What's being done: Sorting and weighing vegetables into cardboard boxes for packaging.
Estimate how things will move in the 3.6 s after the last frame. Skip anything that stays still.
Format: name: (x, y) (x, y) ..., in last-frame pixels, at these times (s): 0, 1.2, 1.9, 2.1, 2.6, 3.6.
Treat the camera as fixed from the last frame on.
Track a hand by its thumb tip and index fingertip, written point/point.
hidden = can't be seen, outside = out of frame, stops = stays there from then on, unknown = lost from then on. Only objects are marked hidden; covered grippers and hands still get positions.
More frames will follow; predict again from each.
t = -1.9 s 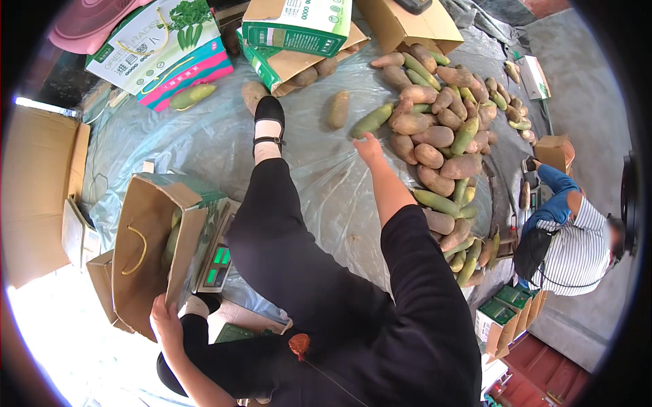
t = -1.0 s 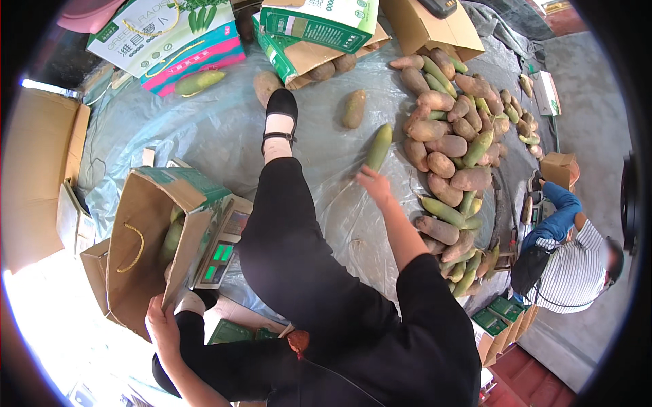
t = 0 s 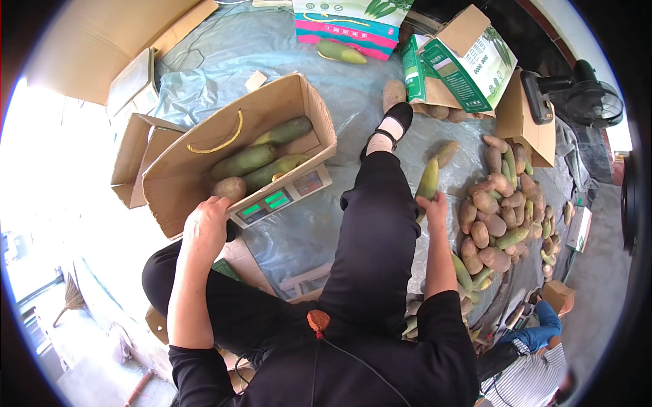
light green radish: (428, 183) (273, 140) stops
short brownish-green radish: (446, 154) (446, 154) (446, 154) (449, 152) (443, 159) (290, 113)
left hand: (223, 216)/(229, 207) (217, 213)/(220, 197) (217, 213)/(218, 198) (217, 213)/(222, 201) (226, 212)/(233, 203) (224, 215)/(229, 197)
right hand: (419, 198)/(430, 192) (396, 152)/(400, 141) (429, 181)/(436, 180) (430, 164)/(440, 161) (431, 161)/(434, 157) (350, 143)/(336, 137)

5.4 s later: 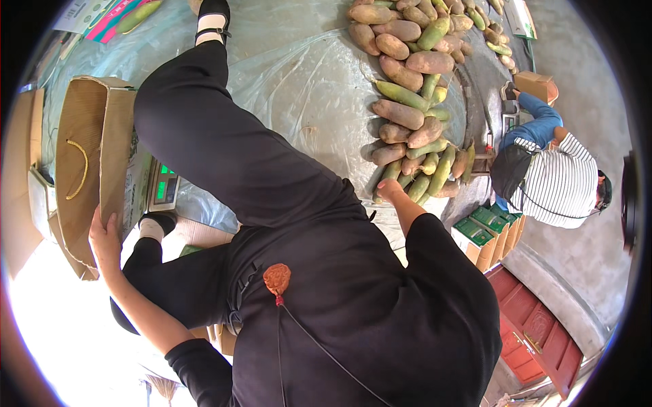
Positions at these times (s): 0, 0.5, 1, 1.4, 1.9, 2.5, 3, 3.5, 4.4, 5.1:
long green radish: hidden hidden (392, 170) (384, 168) (367, 155) (195, 3) (87, 153) (101, 137) stops
left hand: (110, 217)/(103, 205) (112, 216)/(104, 203) (117, 209)/(107, 198) (118, 212)/(110, 204) (119, 212)/(111, 200) (121, 211)/(112, 203) (120, 210)/(112, 200) (120, 210)/(108, 199) (108, 217)/(98, 207) unknown
right hand: (378, 194)/(377, 189) (378, 190)/(384, 194) (381, 171)/(375, 180) (379, 162)/(369, 174) (364, 167)/(361, 173) (229, 35)/(225, 6) (92, 116)/(75, 101) (319, 92)/(316, 85) (396, 141)/(396, 141) (407, 123)/(423, 114)

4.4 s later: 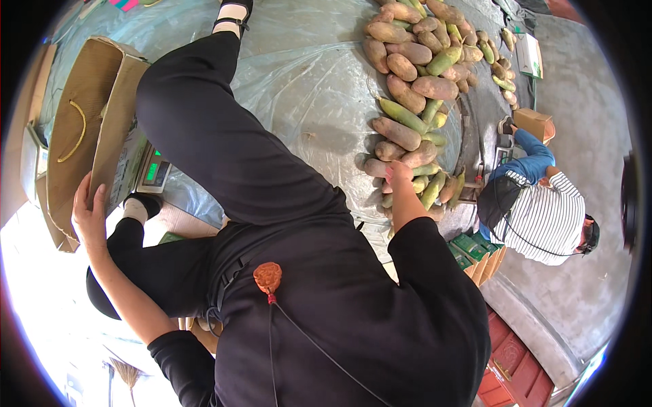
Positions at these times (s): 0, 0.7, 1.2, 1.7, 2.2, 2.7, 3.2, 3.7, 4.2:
cardboard box with yellow rope handles: (94, 137) (97, 136) (98, 135) (98, 131) (96, 132) (92, 134) (88, 146) (90, 145) (84, 147)
long purplish-brown radish: (395, 132) (399, 135) (366, 147) (321, 152) (325, 138) outside (94, 142) (117, 144) (123, 131)
right hand: (392, 160)/(391, 160) (404, 144)/(422, 138) (351, 179)/(371, 163) (318, 158)/(338, 143) (313, 150)/(331, 137) (263, 26)/outside (86, 133)/(69, 135) (92, 153)/(88, 128) (96, 47)/(103, 30)

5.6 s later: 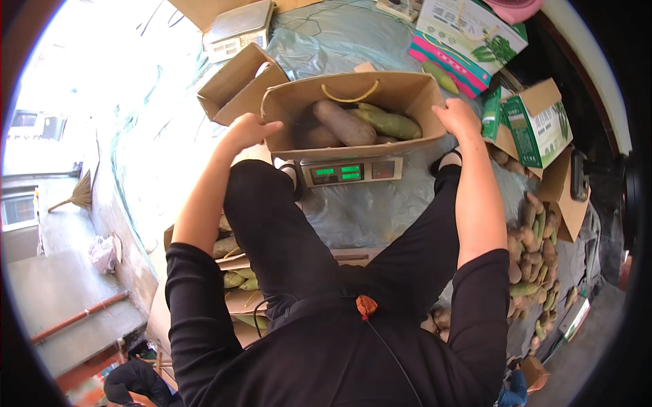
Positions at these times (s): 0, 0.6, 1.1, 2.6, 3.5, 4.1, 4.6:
cardboard box with yellow rope handles: (354, 115) (310, 109) (211, 166) hidden hidden (210, 171) (210, 171)
green-printed cardboard box with yellow handles: hidden hidden hidden (577, 239) (577, 239) (562, 141) (547, 132)
left hand: (276, 125)/(262, 136) (237, 130)/(239, 136) (151, 191)/(153, 186) (337, 121)/(348, 108) (318, 122)/(321, 115) (335, 124)/(338, 115) (337, 115)/(341, 107)
right hand: (436, 109)/(446, 112) (400, 88)/(412, 94) (273, 135)/(275, 135) (533, 210)/(539, 203) (543, 184)/(543, 184) (573, 169)/(565, 167) (575, 172)/(574, 166)

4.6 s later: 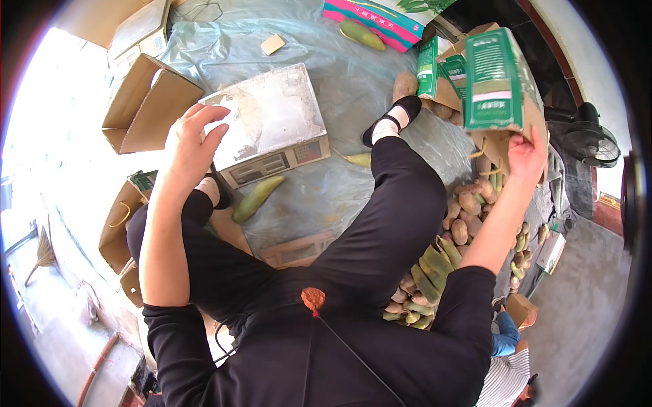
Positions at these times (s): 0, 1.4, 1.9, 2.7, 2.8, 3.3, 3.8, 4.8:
green-printed cardboard box with yellow handles: (501, 94) (241, 94) (242, 91) (234, 93) (237, 103) (250, 94) (251, 96) (243, 94)
tapered green radish: (257, 198) (257, 199) (271, 207) (230, 118) (234, 76) (272, 125) (278, 112) (278, 112)
green radish with root tail: hidden (324, 167) (324, 167) (324, 167) (324, 167) (324, 167) (324, 167) (269, 209)
left hand: (221, 127)/(225, 114) (211, 152)/(218, 148) (211, 161)/(222, 144) (216, 154)/(221, 144) (219, 152)/(223, 144) (215, 155)/(222, 146) stops
right hand: (535, 130)/(534, 123) (254, 201)/(255, 199) (261, 210)/(259, 207) (277, 147)/(250, 101) (271, 110)/(257, 69) (263, 115)/(260, 106) (345, 186)/(341, 177) (304, 218)/(266, 202)

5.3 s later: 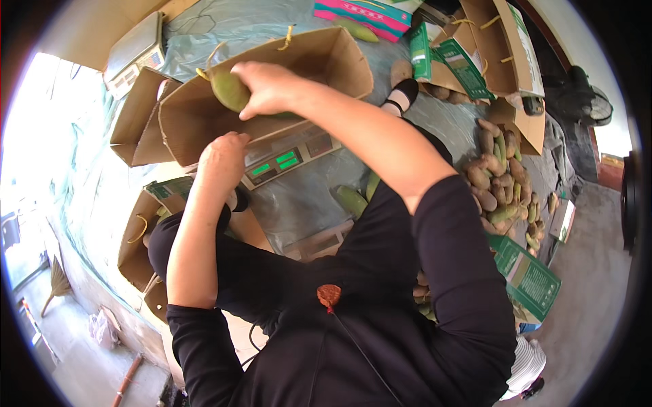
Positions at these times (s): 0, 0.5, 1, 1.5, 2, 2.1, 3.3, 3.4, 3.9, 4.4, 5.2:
green-printed cardboard box with yellow handles: (265, 94) (251, 107) (272, 95) (277, 90) (271, 92) (264, 95) (267, 95) (272, 95) (264, 95) stops
green radish with root tail: (230, 90) (264, 127) stops
large green radish: hidden hidden hidden hidden hidden hidden hidden hidden (383, 174) (404, 154) (471, 87)
left hand: (242, 153)/(245, 142) (237, 153)/(238, 145) (246, 146)/(249, 136) (243, 149)/(248, 141) (240, 150)/(247, 143) (235, 154)/(241, 147) (237, 150)/(239, 141) (239, 150)/(240, 140) (238, 154)/(237, 142) (238, 156)/(241, 149) (221, 159)/(224, 156)
right hand: (245, 115)/(239, 81) (290, 79)/(278, 61) (393, 177)/(393, 172) (527, 311)/(530, 291) (397, 202)/(406, 190) (408, 184)/(420, 166) (398, 58)/(390, 50) (423, 83)/(418, 76) (388, 164)/(392, 160) (370, 169)/(378, 160) (489, 90)/(512, 78)

